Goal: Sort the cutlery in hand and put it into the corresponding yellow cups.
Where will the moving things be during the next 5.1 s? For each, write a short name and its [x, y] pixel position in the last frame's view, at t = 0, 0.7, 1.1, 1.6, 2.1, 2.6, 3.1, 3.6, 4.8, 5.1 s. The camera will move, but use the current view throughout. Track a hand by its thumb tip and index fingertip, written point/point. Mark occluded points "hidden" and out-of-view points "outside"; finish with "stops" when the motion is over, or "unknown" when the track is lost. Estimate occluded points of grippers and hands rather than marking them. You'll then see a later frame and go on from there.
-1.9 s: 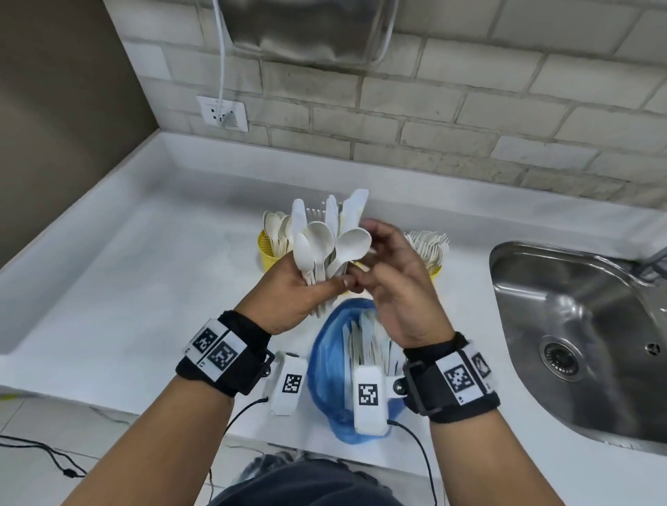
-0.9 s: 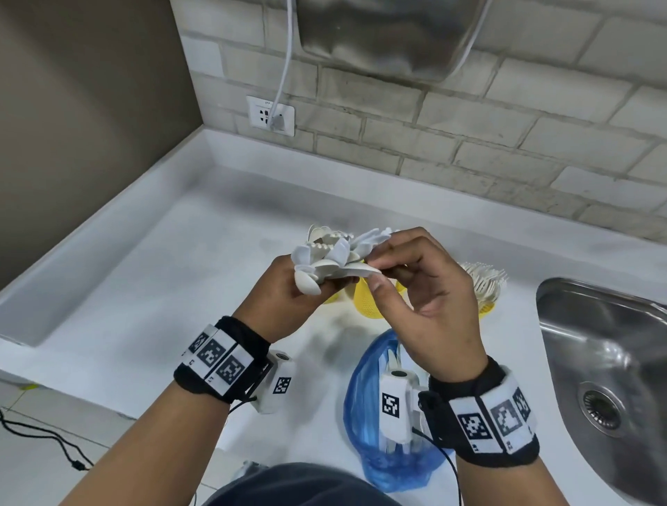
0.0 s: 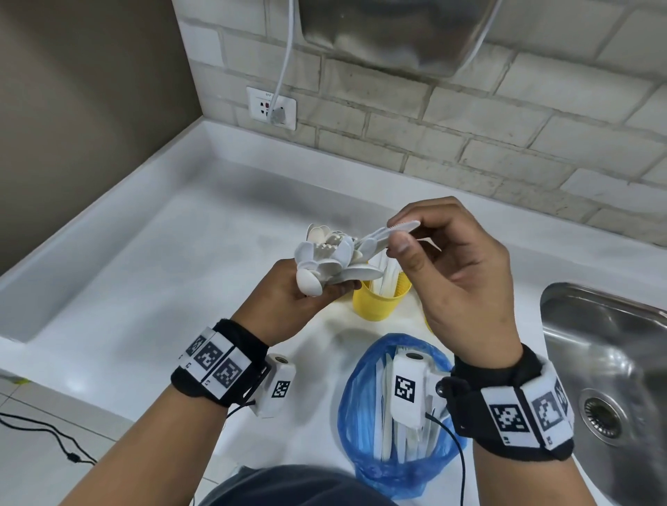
white plastic knives: [386, 235] [413, 222] [494, 205] [420, 234] [424, 231] [466, 213] [459, 216] [519, 204] [474, 217] [467, 214]
white plastic forks: [329, 244] [326, 241] [325, 241] [326, 243] [328, 240] [328, 235] [332, 233] [334, 235] [326, 230] [334, 235]
left hand: [350, 282]/[354, 268] [354, 286]/[353, 286] [348, 285]/[353, 295] [349, 286]/[355, 295] [349, 289]/[354, 298] [345, 286]/[346, 301] [351, 286]/[351, 302] [352, 289]/[353, 304] [352, 283]/[353, 298] [355, 289]/[358, 302]
right hand: [398, 235]/[399, 229] [409, 225]/[414, 228] [531, 193]/[525, 192] [380, 247]/[376, 238] [380, 237]/[383, 234] [426, 219]/[425, 223] [439, 214]/[426, 222] [518, 198]/[492, 204] [421, 225]/[424, 227] [438, 210]/[426, 231]

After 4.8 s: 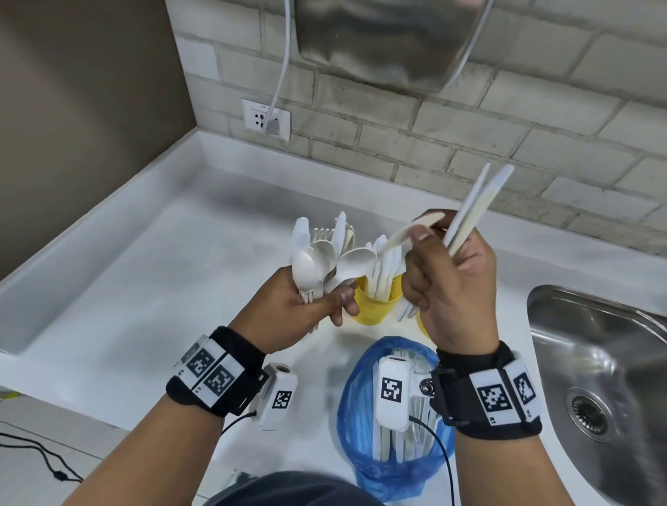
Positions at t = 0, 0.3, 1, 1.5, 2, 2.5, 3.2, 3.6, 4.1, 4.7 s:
white plastic spoons: [321, 267] [327, 271] [328, 275] [333, 275] [331, 276] [338, 282] [327, 266] [314, 260] [335, 276] [387, 296]
white plastic knives: [465, 221] [459, 219] [407, 222] [405, 219] [437, 212] [433, 211] [432, 222] [441, 243] [473, 272] [514, 280]
white plastic forks: [325, 236] [333, 240] hidden hidden hidden hidden [356, 222] [353, 218] [388, 245] [446, 265]
left hand: [351, 285]/[352, 300] [354, 291]/[357, 304] [339, 282]/[339, 295] [334, 283]/[339, 270] [339, 280]/[346, 279] [357, 290]/[357, 277] [350, 276]/[354, 271] [340, 270]/[345, 289] [367, 292]/[373, 317] [419, 313]/[426, 347]
right hand: [416, 230]/[419, 232] [431, 216]/[421, 235] [368, 244]/[375, 253] [366, 237]/[369, 241] [391, 223]/[393, 231] [384, 232]/[395, 237] [378, 239]/[380, 258] [398, 236]/[385, 254] [413, 262]/[420, 273] [471, 270]/[450, 300]

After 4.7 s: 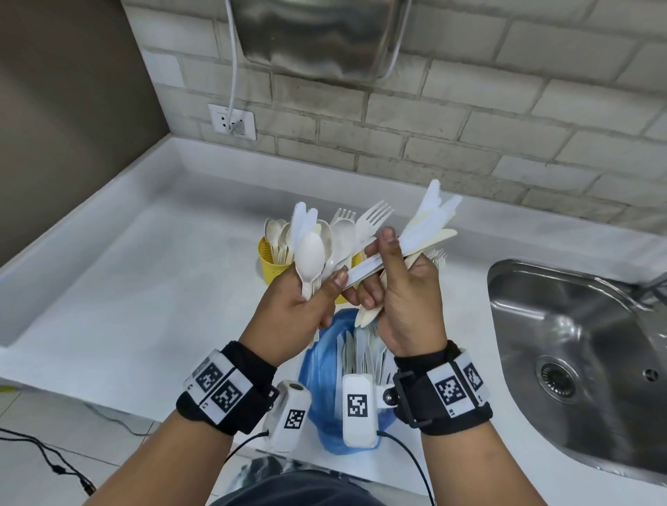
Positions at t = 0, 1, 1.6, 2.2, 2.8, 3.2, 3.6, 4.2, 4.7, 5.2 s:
white plastic spoons: [312, 257] [368, 271] [383, 270] [394, 256] [394, 254] [399, 254] [405, 257] [402, 264] [407, 272] [389, 250]
white plastic knives: [419, 235] [483, 222] [456, 216] [505, 198] [515, 205] [537, 252] [572, 199] [494, 207] [521, 206] [533, 235]
white plastic forks: [360, 226] [395, 238] [401, 236] [412, 225] [423, 227] [430, 229] [431, 228] [428, 247] [424, 239] [420, 230]
left hand: [342, 270]/[346, 297] [387, 284]/[388, 292] [399, 279]/[405, 253] [410, 268]/[413, 248] [412, 261]/[408, 249] [413, 264]/[409, 257] [420, 270]/[412, 260] [417, 277]/[409, 268] [418, 282]/[408, 274] [405, 263]/[413, 255]
right hand: [383, 230]/[369, 257] [428, 247]/[432, 254] [421, 242]/[425, 241] [458, 210]/[457, 213] [474, 203]/[469, 221] [545, 228]/[539, 229] [506, 196]/[517, 212] [451, 217]/[449, 222] [478, 212]/[480, 224] [516, 217]/[514, 214]

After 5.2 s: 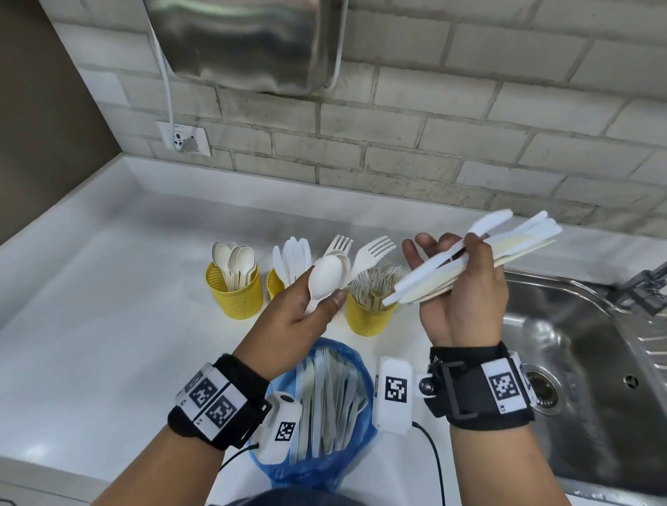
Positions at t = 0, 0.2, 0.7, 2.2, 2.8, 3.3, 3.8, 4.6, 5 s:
white plastic spoons: [325, 279] [311, 268] [296, 288] [231, 246] [224, 241] [246, 249] [266, 255] [284, 255] [297, 262]
white plastic knives: [479, 255] [467, 242] [361, 255] [382, 241] [292, 245] [288, 253] hidden hidden [290, 259]
white plastic forks: [357, 256] [345, 244] [323, 248] [253, 220] [247, 210] [271, 219] [301, 220] [297, 229] [303, 229]
left hand: [341, 293]/[353, 282] [331, 282]/[337, 313] [316, 273]/[334, 297] [257, 245]/[271, 275] [250, 240]/[263, 271] [269, 251]/[284, 277] [289, 258]/[304, 282] [301, 274]/[308, 282] [312, 283]/[324, 268]
right hand: [461, 235]/[459, 232] [436, 221]/[438, 232] [326, 256]/[331, 267] [365, 227]/[364, 250] [279, 252]/[294, 259] [273, 258]/[291, 241] [303, 214]/[303, 234] [276, 266]/[304, 258] [308, 262]/[315, 274]

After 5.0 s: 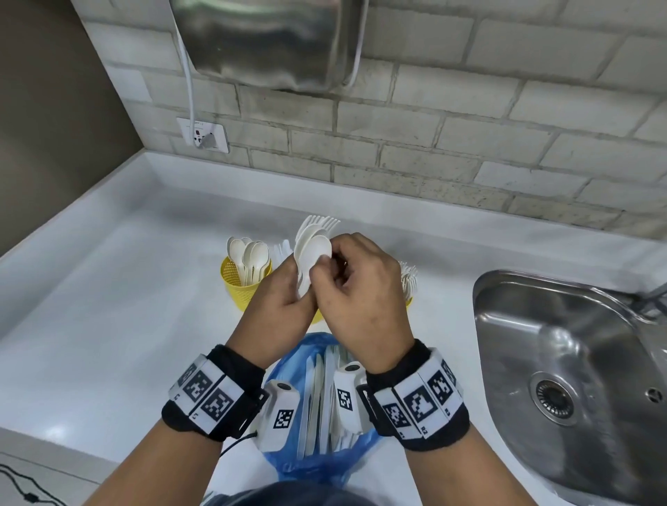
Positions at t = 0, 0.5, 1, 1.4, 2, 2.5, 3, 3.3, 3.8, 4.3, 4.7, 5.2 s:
white plastic spoons: [312, 258] [313, 261] [323, 259] [340, 253] [357, 231] [319, 227] [339, 247] [341, 247] [331, 276] [325, 272] [318, 272] [241, 233]
white plastic forks: [318, 225] [320, 228] [310, 236] [300, 239] [340, 270] [342, 250] [417, 235] [376, 242] [363, 250] [414, 253] [397, 279] [394, 282]
left hand: [325, 280]/[338, 265] [334, 272]/[354, 249] [335, 280]/[338, 262] [336, 273]/[325, 270] [335, 285]/[327, 316] [331, 270]/[327, 305] [328, 272]/[324, 224] [329, 274]/[340, 258] [338, 293]/[331, 297] [333, 290]/[334, 285] [327, 289]/[325, 286] [257, 245]/[239, 236]
right hand: [323, 258]/[329, 271] [323, 247]/[331, 238] [338, 238]/[349, 223] [356, 224]/[353, 231] [351, 227]/[345, 232] [331, 250]/[331, 248] [432, 208]/[421, 213] [345, 242]/[347, 241] [341, 255]/[339, 250] [423, 242]/[410, 226] [396, 283]/[393, 267] [372, 278]/[372, 267]

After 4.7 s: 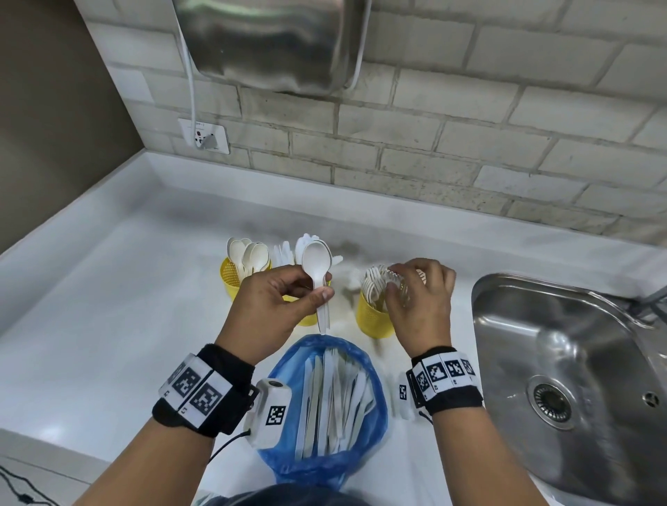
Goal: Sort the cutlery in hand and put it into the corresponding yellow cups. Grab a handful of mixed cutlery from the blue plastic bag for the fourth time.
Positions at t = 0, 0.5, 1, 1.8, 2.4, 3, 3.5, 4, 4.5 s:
white plastic spoons: [318, 273] [242, 234] [240, 251] [247, 262] stops
handful of mixed white cutlery: [332, 404] [332, 404] [332, 404] [332, 404] [332, 404] [332, 404] [322, 405] [319, 396] [313, 388]
left hand: [327, 291]/[326, 288] [257, 246]/[240, 237] [245, 259]/[236, 241] [250, 295]/[248, 280] [254, 298]/[255, 282] [313, 409]/[311, 401] [316, 406]/[300, 390] [319, 398]/[310, 383] [314, 404]/[308, 383]
right hand: [395, 285]/[393, 269] [372, 280]/[372, 269] [323, 298]/[318, 288] [324, 301]/[325, 308] [322, 305]/[317, 292] [347, 386]/[348, 397] [349, 410]/[364, 403] [343, 423]/[351, 407] [321, 414]/[345, 378]

